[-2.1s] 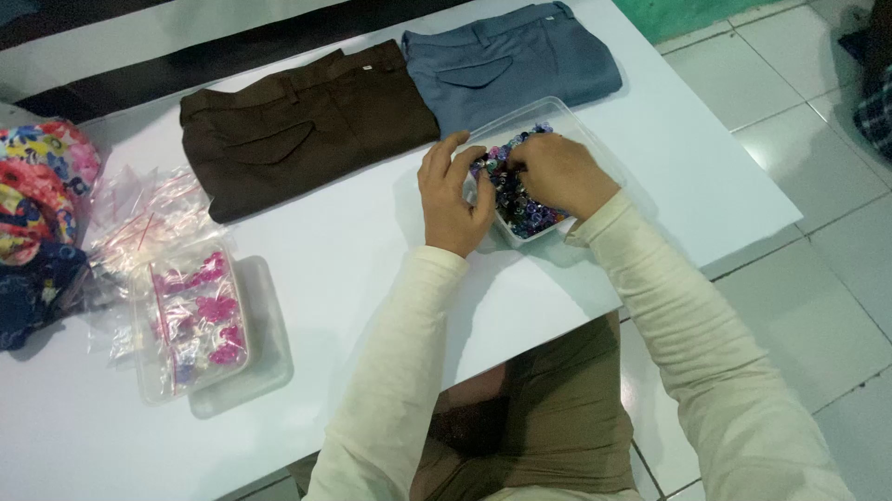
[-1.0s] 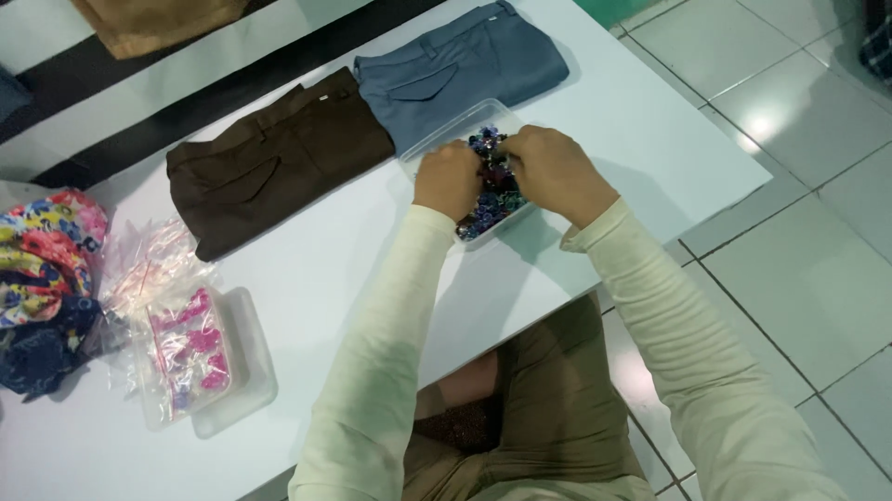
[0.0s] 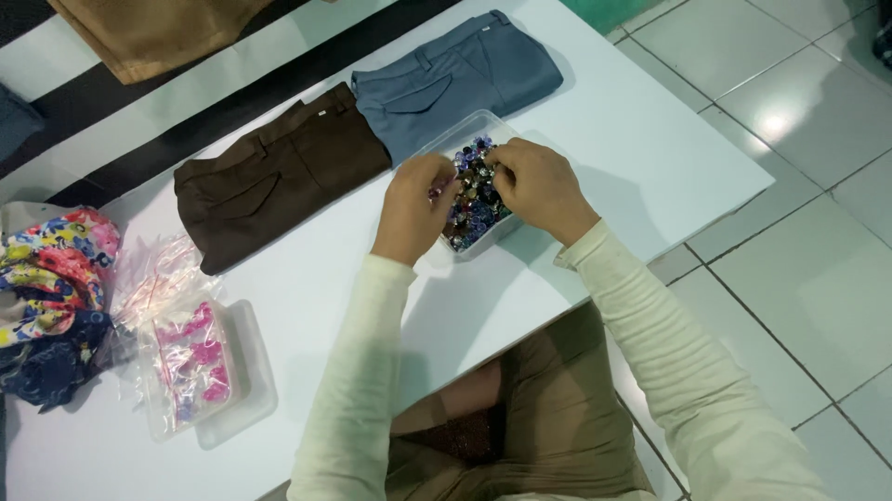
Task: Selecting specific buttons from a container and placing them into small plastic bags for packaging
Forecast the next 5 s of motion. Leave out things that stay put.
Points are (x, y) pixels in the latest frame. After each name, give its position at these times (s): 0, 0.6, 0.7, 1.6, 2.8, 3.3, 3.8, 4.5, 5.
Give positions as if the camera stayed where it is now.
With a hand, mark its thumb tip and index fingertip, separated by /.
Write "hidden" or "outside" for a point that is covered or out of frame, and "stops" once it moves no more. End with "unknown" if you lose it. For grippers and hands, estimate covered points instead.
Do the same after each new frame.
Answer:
pink button: (435, 192) hidden hidden hidden (316, 254) stops
pink button: hidden hidden hidden (340, 232) (325, 244) stops
left hand: (456, 182)/(453, 177) (405, 216)/(406, 205) (409, 214)/(408, 206) (351, 223)/(352, 214) (317, 258)/(319, 251) (315, 262)/(311, 253) (318, 262)/(308, 251) (324, 241)/(329, 223) (450, 196)/(468, 159)
right hand: (500, 168)/(490, 165) (436, 207)/(429, 198) (445, 196)/(439, 192) (338, 237)/(329, 233) (329, 244)/(322, 242) (323, 250)/(317, 249) (329, 252)/(318, 243) (351, 262)/(346, 258) (522, 204)/(504, 178)

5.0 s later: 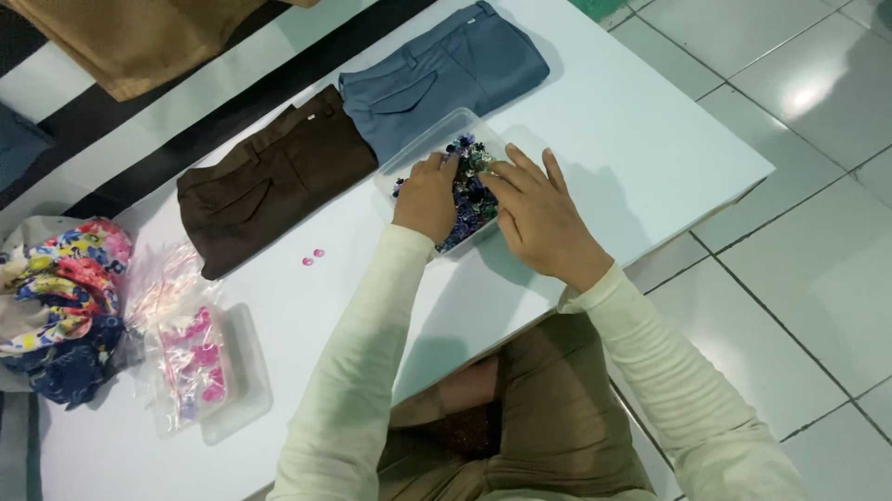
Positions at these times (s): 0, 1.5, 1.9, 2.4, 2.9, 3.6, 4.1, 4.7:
left hand: (438, 198)/(455, 159) (424, 187)/(425, 183) (424, 186)/(424, 188) (410, 189)/(418, 186) (417, 191)/(427, 186) (416, 175)/(415, 195) (347, 261)/(349, 255) (309, 289)/(307, 278)
right hand: (502, 207)/(484, 181) (439, 161)/(424, 158) (450, 164)/(430, 158) (444, 200)/(438, 185) (460, 172)/(455, 181) (441, 163)/(448, 181) (418, 162)/(417, 153) (320, 281)/(311, 277)

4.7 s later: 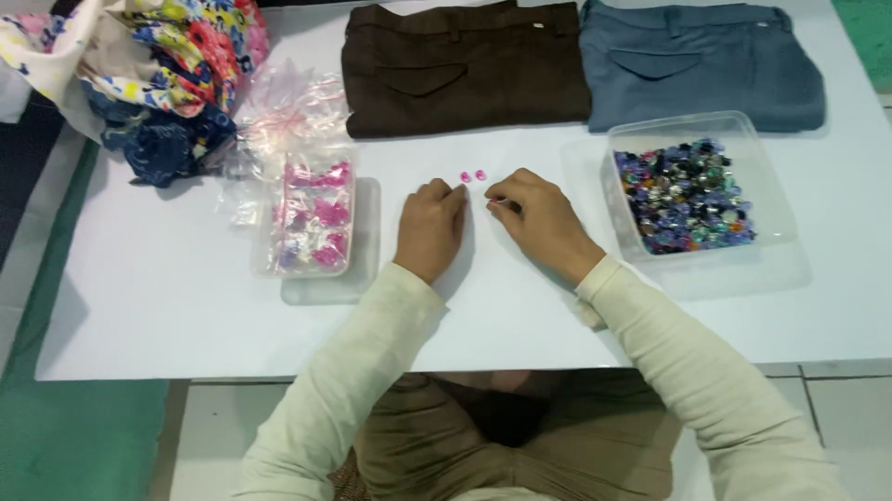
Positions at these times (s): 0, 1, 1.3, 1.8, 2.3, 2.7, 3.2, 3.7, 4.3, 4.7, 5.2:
pink button: (491, 203) (471, 188) stops
left hand: (462, 204)/(465, 192) (466, 191)/(472, 181) (463, 191)/(468, 179) (474, 198)/(463, 212) (493, 235)/(489, 180) (555, 225)/(575, 186) (619, 184)/(615, 181) (612, 182)/(611, 183) (630, 179)/(625, 186) (655, 165)/(669, 158) (631, 147)/(641, 129)
right hand: (496, 206)/(489, 197) (482, 192)/(477, 183) (482, 188)/(477, 184) (479, 185)/(502, 206) (493, 280)/(501, 206) (591, 347)/(602, 298) (615, 341)/(625, 302) (615, 338)/(624, 301) (614, 334)/(622, 297) (684, 308)/(701, 283) (642, 167)/(642, 165)

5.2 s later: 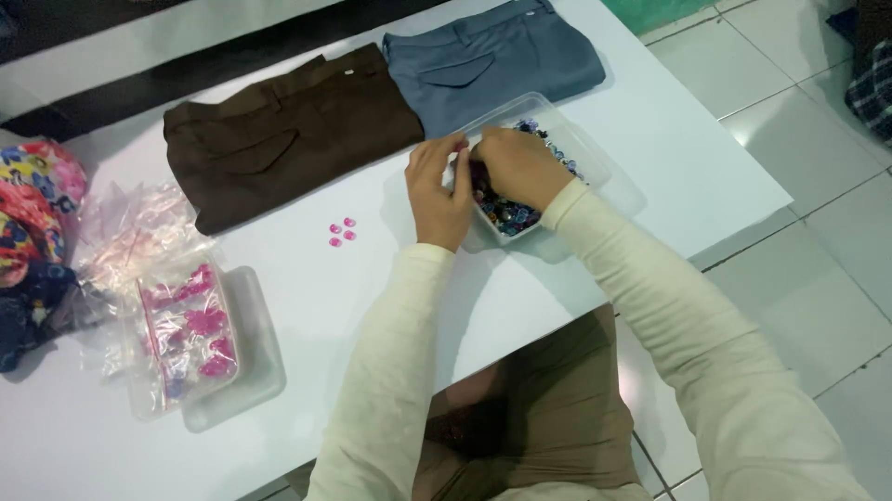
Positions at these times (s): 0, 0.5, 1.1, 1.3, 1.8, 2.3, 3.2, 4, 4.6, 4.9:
left hand: (464, 150)/(464, 133) (474, 152)/(471, 134) (472, 153)/(475, 138) (474, 152)/(476, 134) (475, 152)/(476, 136) (479, 158)/(482, 146) (474, 174)/(487, 168) (456, 162)/(472, 160) (457, 162)/(472, 159) (464, 162)/(475, 158)
right hand: (488, 160)/(487, 158) (512, 155)/(503, 144) (516, 147)/(510, 142) (523, 145)/(502, 138) (510, 147)/(502, 138) (531, 147)/(518, 133) (551, 120)/(535, 111) (501, 171)/(509, 151) (502, 200)/(504, 181) (508, 176)/(507, 171)

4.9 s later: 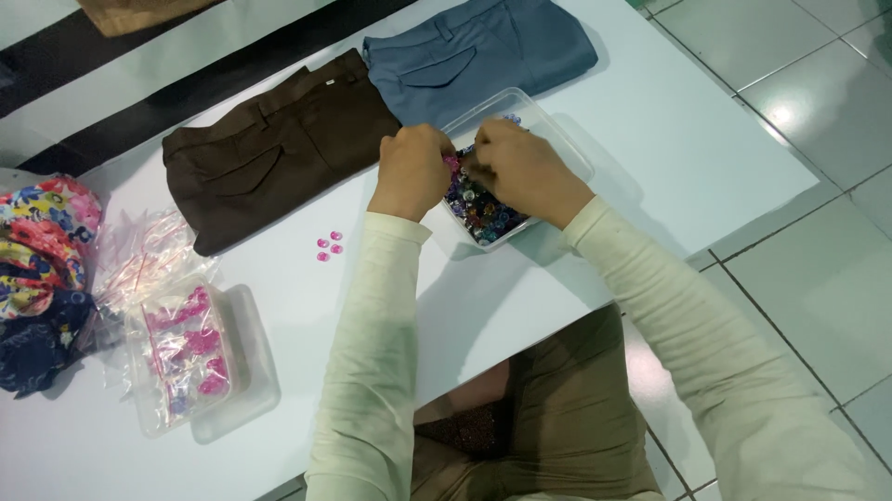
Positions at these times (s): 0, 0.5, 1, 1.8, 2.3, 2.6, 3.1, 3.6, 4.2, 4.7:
pink button: hidden (408, 148) (363, 225) (337, 244) (324, 254) stops
pink button: hidden (500, 92) (429, 160) (337, 248) (332, 254) stops
left hand: (439, 164)/(451, 159) (410, 151)/(415, 144) (360, 233)/(362, 225) (319, 265)/(320, 257) (322, 268)/(316, 250) (311, 262)/(304, 250) (305, 265)/(302, 248) (308, 266)/(307, 245) (317, 278)/(318, 262) (346, 302)/(345, 282)
right hand: (481, 176)/(481, 171) (502, 95)/(495, 91) (497, 91)/(496, 82) (335, 251)/(329, 248) (332, 252)/(327, 250) (333, 253)/(328, 250) (337, 232)/(327, 226) (346, 240)/(328, 233) (347, 255)/(340, 253) (372, 281)/(368, 275)

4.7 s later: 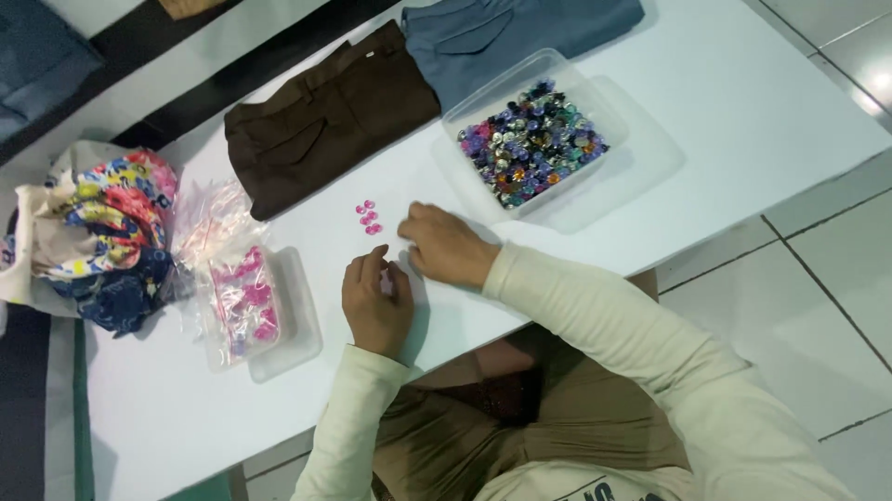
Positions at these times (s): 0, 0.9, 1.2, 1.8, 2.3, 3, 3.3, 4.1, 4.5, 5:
left hand: (388, 268)/(387, 249) (495, 152)/(493, 150) (476, 127)/(483, 115) (463, 124)/(465, 120) (451, 124)/(458, 117) (476, 131)/(482, 124) (516, 142)/(517, 145) (521, 124)/(526, 122) (493, 156)/(495, 158) (479, 119)/(476, 100)
right hand: (413, 250)/(410, 244) (540, 182)/(548, 194) (536, 160)/(533, 157) (502, 141)/(504, 139) (493, 133)/(494, 138) (508, 118)/(510, 122) (560, 110)/(562, 104) (567, 84)/(571, 102) (533, 100)/(538, 106) (505, 132)/(504, 130)

